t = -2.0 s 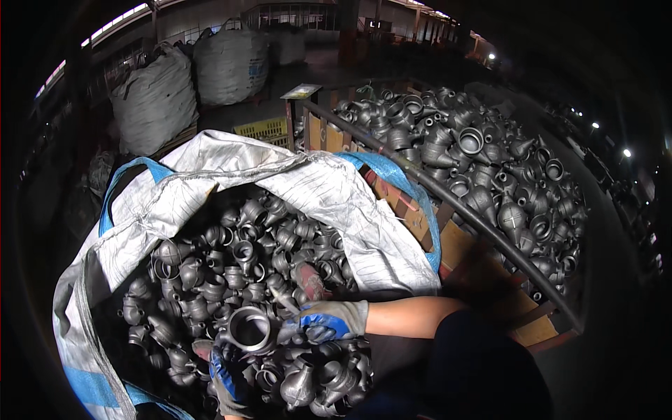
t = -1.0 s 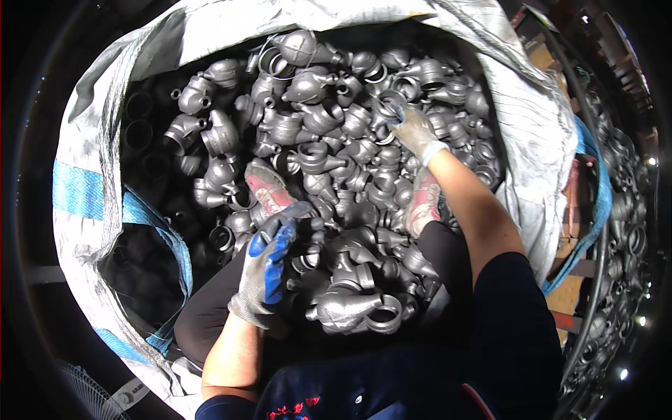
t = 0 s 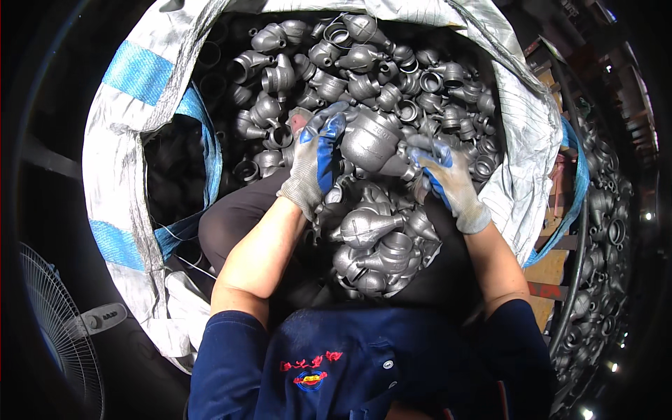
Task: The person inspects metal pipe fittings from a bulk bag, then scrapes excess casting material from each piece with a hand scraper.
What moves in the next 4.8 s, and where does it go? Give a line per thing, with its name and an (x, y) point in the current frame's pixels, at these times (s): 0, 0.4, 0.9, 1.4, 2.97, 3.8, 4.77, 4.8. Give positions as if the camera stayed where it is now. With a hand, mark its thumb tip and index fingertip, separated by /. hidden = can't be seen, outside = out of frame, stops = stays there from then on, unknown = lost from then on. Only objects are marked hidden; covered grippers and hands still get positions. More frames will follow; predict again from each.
flat metal hand scraper: hidden (435, 144) (441, 148) (467, 128) (449, 132) (440, 141) hidden hidden
gray cast metal pipe fitting: (372, 141) (377, 141) (382, 141) (373, 148) (355, 153) (333, 191) stops
left hand: (342, 118)/(349, 107) (344, 113)/(354, 101) (355, 119)/(361, 100) (351, 124)/(353, 110) (355, 149)/(363, 126) (359, 276)/(369, 257) (297, 212)/(307, 177) (298, 209)/(306, 178)
right hand: (415, 153)/(409, 141) (412, 167)/(407, 154) (417, 178)/(415, 161) (450, 136)/(433, 135) (436, 150)/(424, 138) (429, 162)/(417, 156) (343, 158)/(342, 155) (342, 160)/(340, 158)

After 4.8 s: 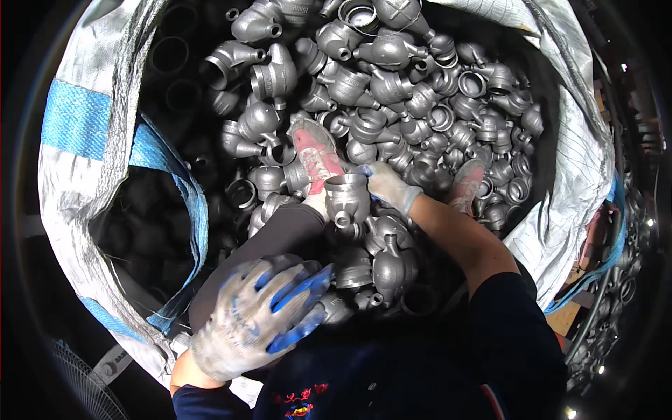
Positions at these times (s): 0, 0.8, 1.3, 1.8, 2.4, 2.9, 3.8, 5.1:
flat metal hand scraper: hidden hidden hidden (505, 182) (521, 177) (518, 210) (500, 205) (511, 222)
gray cast metal pipe fitting: (390, 86) (389, 86) (395, 135) (426, 212) (405, 191) (415, 211) (404, 191) (414, 203)
left hand: (314, 321)/(323, 281) (307, 300)/(313, 265) (301, 265)/(298, 232) (421, 209)/(419, 167) (395, 194)/(385, 164) (408, 207)/(393, 174) (354, 174)/(369, 156) (360, 167)/(401, 158)
right hand: (358, 178)/(356, 173) (389, 110)/(399, 95) (410, 135)/(409, 134) (477, 225)/(463, 208) (500, 184)/(468, 183) (456, 213)/(456, 177) (470, 246)/(459, 218) (466, 243)/(470, 212)

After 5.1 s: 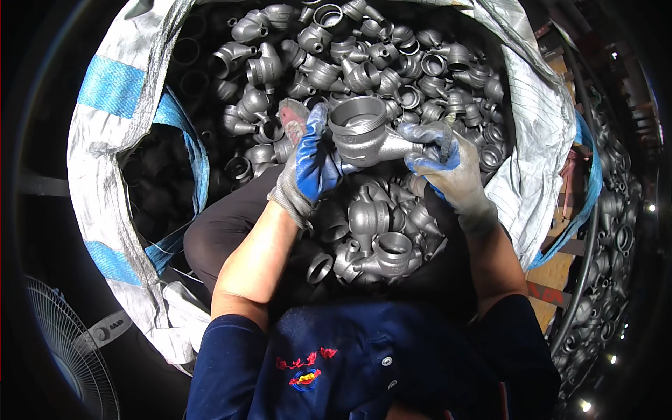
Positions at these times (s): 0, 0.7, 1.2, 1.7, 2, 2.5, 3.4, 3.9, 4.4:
flat metal hand scraper: (447, 136) (474, 106) (445, 134) (475, 112) (455, 106) hidden hidden (463, 138) (454, 128)
gray cast metal pipe fitting: (362, 132) (353, 131) (352, 133) (352, 143) (359, 192) stops
gray cast metal pipe fitting: hidden hidden hidden hidden hidden hidden (394, 130) (368, 134) (369, 124)
left hand: (318, 107)/(353, 106) (317, 109)/(337, 103) (315, 112)/(332, 107) (324, 121)/(342, 117) (352, 178)/(346, 154) (377, 199)/(376, 178) (371, 175)/(364, 154) (335, 127)/(356, 118) (321, 115)/(335, 102)
right hand: (410, 159)/(408, 132) (435, 113)/(414, 107) (390, 134)/(390, 112) (459, 96)/(429, 93) (429, 107)/(417, 114) (375, 154)/(369, 145) (398, 128)/(398, 124) (410, 157)/(410, 126) (419, 144)/(415, 131)

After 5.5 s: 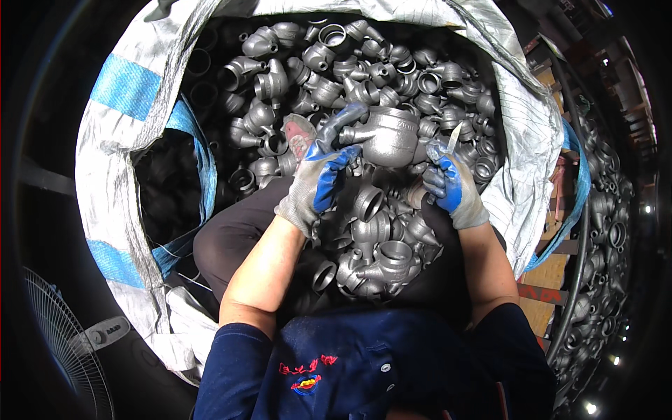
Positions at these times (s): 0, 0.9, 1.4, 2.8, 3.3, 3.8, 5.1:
flat metal hand scraper: (453, 142) (452, 143) (462, 143) (466, 139) (463, 144) (483, 148) (443, 151)
gray cast metal pipe fitting: (390, 136) (388, 144) (394, 145) (408, 162) (399, 159) (412, 144) (372, 173)
left hand: (359, 151)/(359, 110) (355, 143)/(356, 117) (363, 150)/(364, 119) (370, 179)/(380, 148) (366, 162)/(364, 121) (347, 125)/(336, 93) (351, 146)/(361, 139)
right hand: (436, 152)/(425, 143) (440, 152)/(426, 145) (450, 154)/(436, 142) (444, 149)/(435, 140) (446, 159)/(432, 144) (459, 154)/(449, 147) (398, 153)/(388, 141)

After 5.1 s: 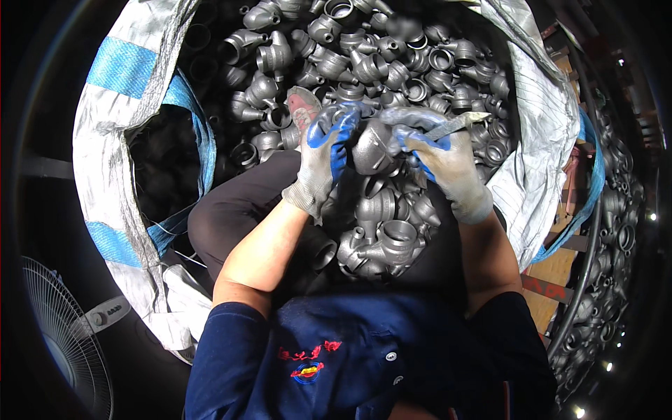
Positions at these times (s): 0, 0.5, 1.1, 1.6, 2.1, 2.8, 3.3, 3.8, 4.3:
flat metal hand scraper: (454, 126) (478, 103) (451, 106) hidden hidden hidden hidden (413, 138) (437, 138)
gray cast metal pipe fitting: (376, 147) (318, 159) (171, 363) hidden hidden hidden hidden hidden hidden
gray cast metal pipe fitting: hidden hidden hidden hidden hidden (366, 72) (382, 132) (364, 119) (372, 123)
left hand: (354, 117)/(365, 110) (276, 127)/(282, 108) (159, 381)/(156, 362) (210, 366)/(214, 357) (113, 249)/(103, 228) (313, 101)/(323, 98) (373, 115)/(395, 121) (335, 100)/(352, 90) (337, 101)/(346, 87)
right hand: (404, 126)/(393, 112) (447, 109)/(433, 102) (428, 119)/(412, 116) (439, 147)/(433, 145) (420, 132)/(416, 131) (369, 80)/(375, 78) (418, 144)/(405, 127) (398, 181)/(386, 159) (415, 176)/(404, 153)

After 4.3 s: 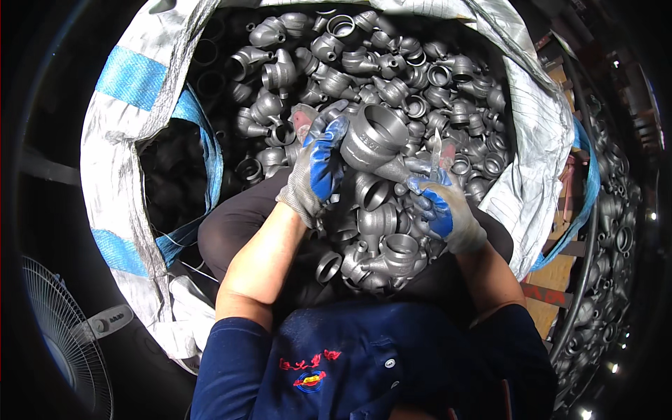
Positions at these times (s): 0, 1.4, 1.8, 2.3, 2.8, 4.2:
flat metal hand scraper: (436, 154) (466, 145) (460, 146) (456, 147) (451, 149) (447, 153)
gray cast metal pipe fitting: (375, 141) (397, 141) (394, 141) (389, 155) stops
left hand: (342, 120)/(350, 106) (364, 143)/(365, 115) (365, 145)/(366, 112) (354, 140)/(362, 135) (362, 143)/(366, 138) (356, 134)/(367, 156)
right hand: (415, 191)/(405, 169) (456, 161)/(439, 155) (451, 161)/(432, 160) (436, 199)/(431, 162) (440, 194)/(428, 169) (439, 176)/(423, 167)

